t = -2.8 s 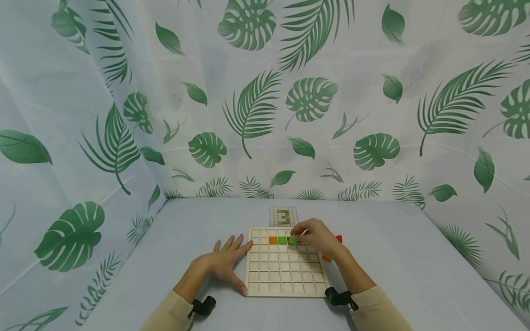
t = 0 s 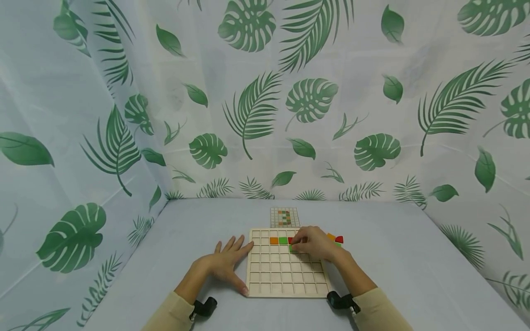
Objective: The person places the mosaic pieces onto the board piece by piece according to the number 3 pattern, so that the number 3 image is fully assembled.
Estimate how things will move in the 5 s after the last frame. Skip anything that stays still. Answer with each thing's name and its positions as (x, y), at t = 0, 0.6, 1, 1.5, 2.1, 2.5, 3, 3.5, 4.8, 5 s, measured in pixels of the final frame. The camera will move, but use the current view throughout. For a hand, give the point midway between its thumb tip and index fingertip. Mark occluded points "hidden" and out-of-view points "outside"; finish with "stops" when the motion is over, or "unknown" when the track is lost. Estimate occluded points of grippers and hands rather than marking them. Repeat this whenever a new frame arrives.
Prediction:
orange square mosaic tile: (331, 237) (331, 237) (331, 237) (331, 237) (331, 237) (329, 236) (329, 236) (328, 236) (324, 230) (319, 230)
right hand: (300, 245) (320, 226) (326, 225) (329, 226) (333, 230) (335, 235) (335, 236) (335, 236) (331, 224) (327, 225)

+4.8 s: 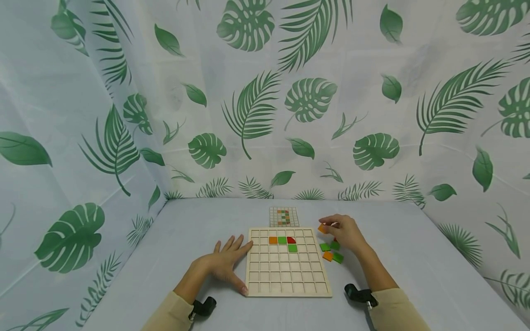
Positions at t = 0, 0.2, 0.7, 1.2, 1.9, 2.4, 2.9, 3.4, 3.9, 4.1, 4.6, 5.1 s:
orange square mosaic tile: (323, 229) (319, 229) (313, 230) (308, 235) (300, 242) (296, 246) (295, 251) (294, 254) stops
right hand: (330, 224) (326, 224) (320, 226) (315, 230) (306, 238) (303, 242) (301, 247) (301, 250) (300, 254) stops

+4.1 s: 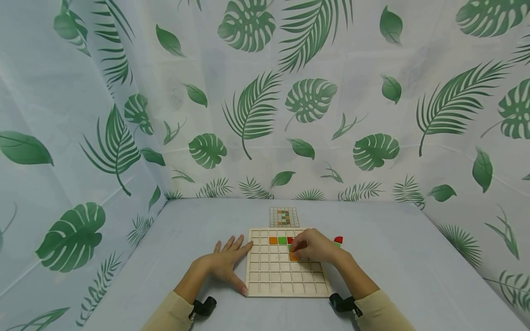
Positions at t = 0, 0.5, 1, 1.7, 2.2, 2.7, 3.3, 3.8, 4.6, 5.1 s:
right hand: (300, 254) (300, 255) (301, 256) (316, 223) (319, 227) (323, 232) (327, 242) stops

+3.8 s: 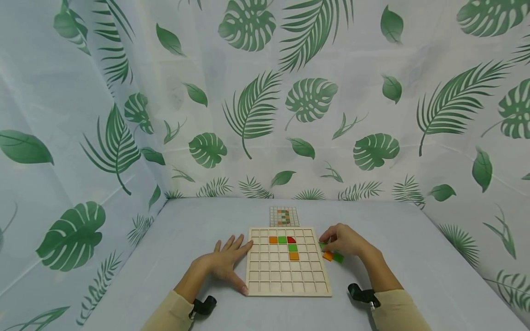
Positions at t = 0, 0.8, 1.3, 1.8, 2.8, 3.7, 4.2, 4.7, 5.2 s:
green square mosaic tile: (324, 246) (323, 244) (322, 243) (320, 234) (302, 239) (294, 243) (291, 246) (289, 249) (289, 251)
right hand: (329, 246) (330, 245) (330, 243) (327, 235) (310, 237) (301, 241) (299, 243) (297, 245) (296, 248)

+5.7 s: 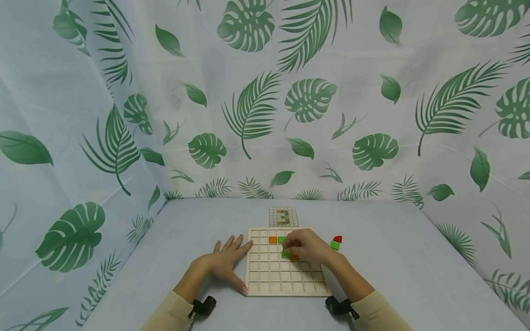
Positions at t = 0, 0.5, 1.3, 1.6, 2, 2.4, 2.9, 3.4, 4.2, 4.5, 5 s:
right hand: (292, 250) (291, 250) (291, 253) (291, 254) (291, 254) (290, 255) (290, 256) (290, 256) (304, 235) (313, 230) (318, 229)

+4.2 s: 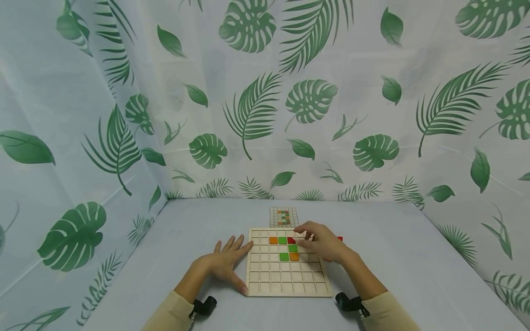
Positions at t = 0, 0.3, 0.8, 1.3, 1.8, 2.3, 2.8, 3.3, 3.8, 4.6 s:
green square mosaic tile: (335, 246) (335, 246) (335, 246) (335, 246) (335, 246) (335, 246) (334, 245) (334, 246) (332, 246) (316, 242)
right hand: (304, 236) (313, 230) (318, 230) (326, 230) (334, 237) (338, 242) (339, 244) (339, 248) (339, 246) (322, 240)

